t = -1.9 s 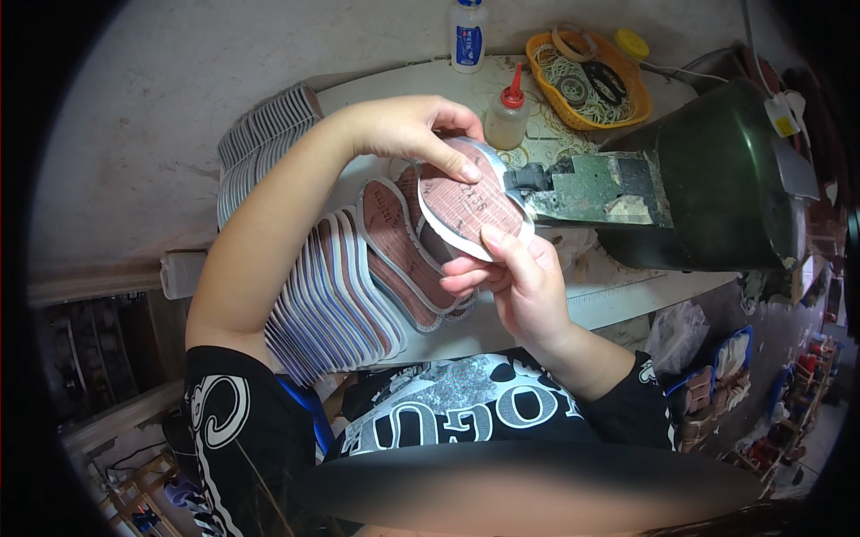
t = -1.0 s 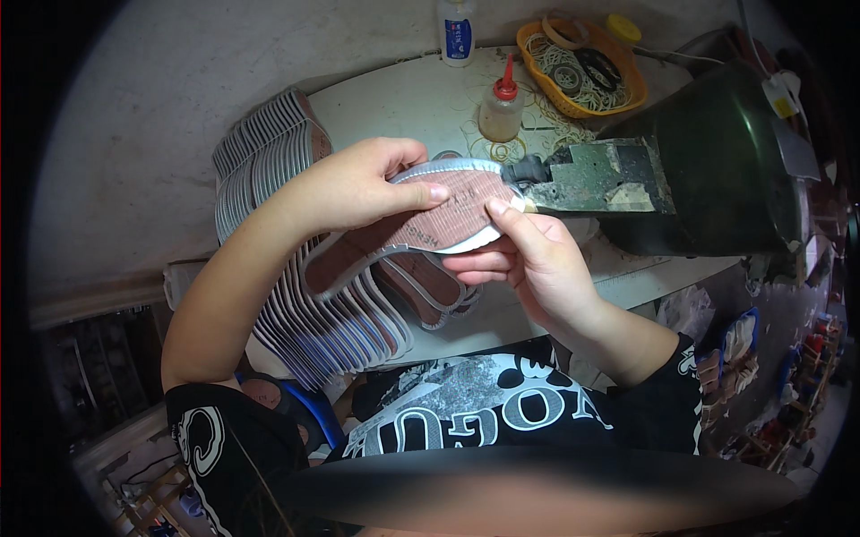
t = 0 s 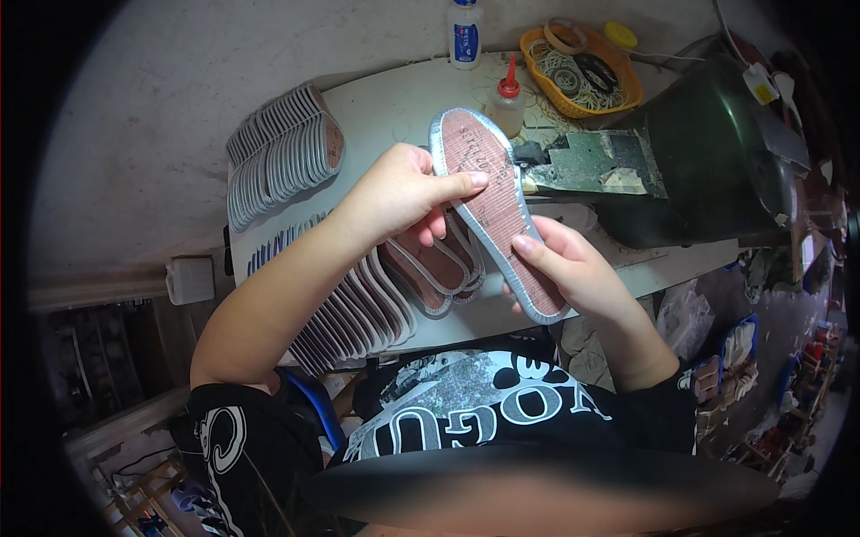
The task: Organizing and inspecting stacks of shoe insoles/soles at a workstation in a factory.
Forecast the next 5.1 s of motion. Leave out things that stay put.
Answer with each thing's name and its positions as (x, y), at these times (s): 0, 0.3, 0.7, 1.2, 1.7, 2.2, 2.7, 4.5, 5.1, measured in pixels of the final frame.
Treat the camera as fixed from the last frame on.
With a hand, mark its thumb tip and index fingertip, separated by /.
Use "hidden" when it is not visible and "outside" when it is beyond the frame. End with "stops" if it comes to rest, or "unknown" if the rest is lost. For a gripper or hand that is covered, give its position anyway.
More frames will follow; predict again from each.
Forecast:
pink insole with silver edging: (497, 215) (497, 185) (439, 278) (444, 352) (324, 300) (374, 268) (413, 257) stops
pink insole with silver edging: (387, 295) (387, 295) (387, 295) (387, 295) (387, 295) (377, 269) (371, 252) (463, 223) (490, 210)
left hand: (488, 182)/(456, 208) (481, 132)/(451, 160) (437, 233)/(465, 241) (466, 327)/(491, 330) (341, 260)/(363, 273) (324, 254)/(330, 238) (416, 294)/(396, 289) (474, 216)/(427, 174) (463, 129)/(463, 122)
right hand: (522, 236)/(495, 236) (528, 230)/(508, 246) (495, 344)/(494, 310) (574, 350)/(545, 350) (703, 356)/(689, 346) (436, 336)/(439, 341) (432, 309)/(424, 300) (495, 250)/(493, 259) (521, 276)/(492, 285)

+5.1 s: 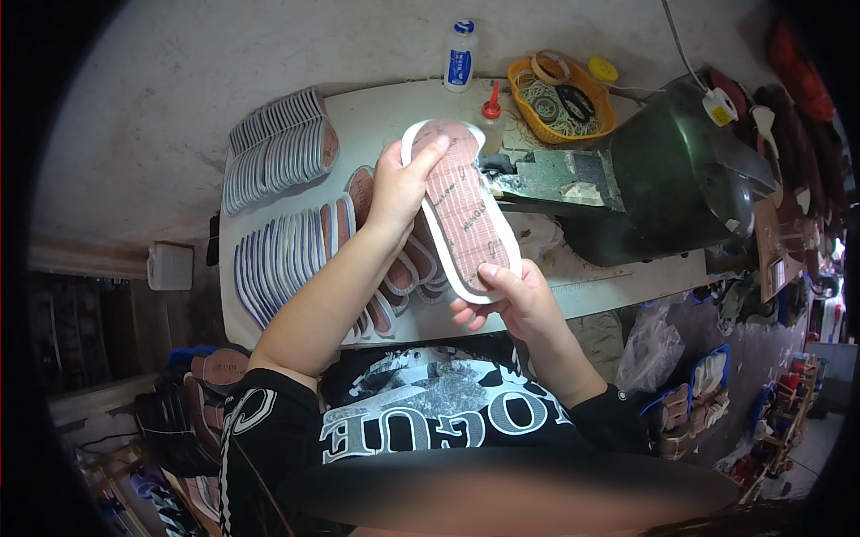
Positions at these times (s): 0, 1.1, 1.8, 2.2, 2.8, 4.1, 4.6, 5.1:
pink insole with silver edging: (462, 212) (440, 186) (405, 214) (405, 251) (473, 239) (447, 182) (414, 189) (453, 245)
left hand: (446, 141)/(447, 137) (458, 182)/(454, 163) (454, 180)/(424, 191) (459, 187)/(437, 210) (474, 166)/(430, 203) (456, 180)/(469, 151) (453, 174)/(420, 171) (463, 188)/(423, 226)
right hand: (485, 269)/(459, 279) (481, 196)/(445, 206) (480, 180)/(448, 196) (478, 179)/(455, 197) (486, 267)/(469, 265) (468, 200)/(439, 206) (473, 189)/(440, 204) (467, 212)/(451, 203)

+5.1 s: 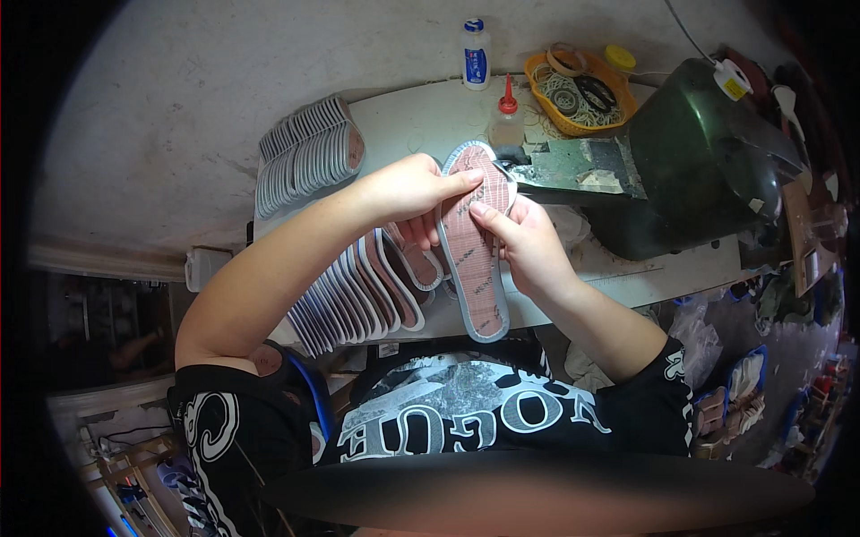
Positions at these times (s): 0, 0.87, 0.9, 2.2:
pink insole with silver edging: (472, 239) (426, 197) (423, 198) (407, 213)
left hand: (478, 182)/(442, 222) (427, 151)/(445, 154) (421, 161)/(445, 156) (435, 222)/(439, 210)
right hand: (480, 205)/(465, 198) (462, 257)/(455, 254) (454, 265)/(451, 255) (463, 224)/(464, 216)

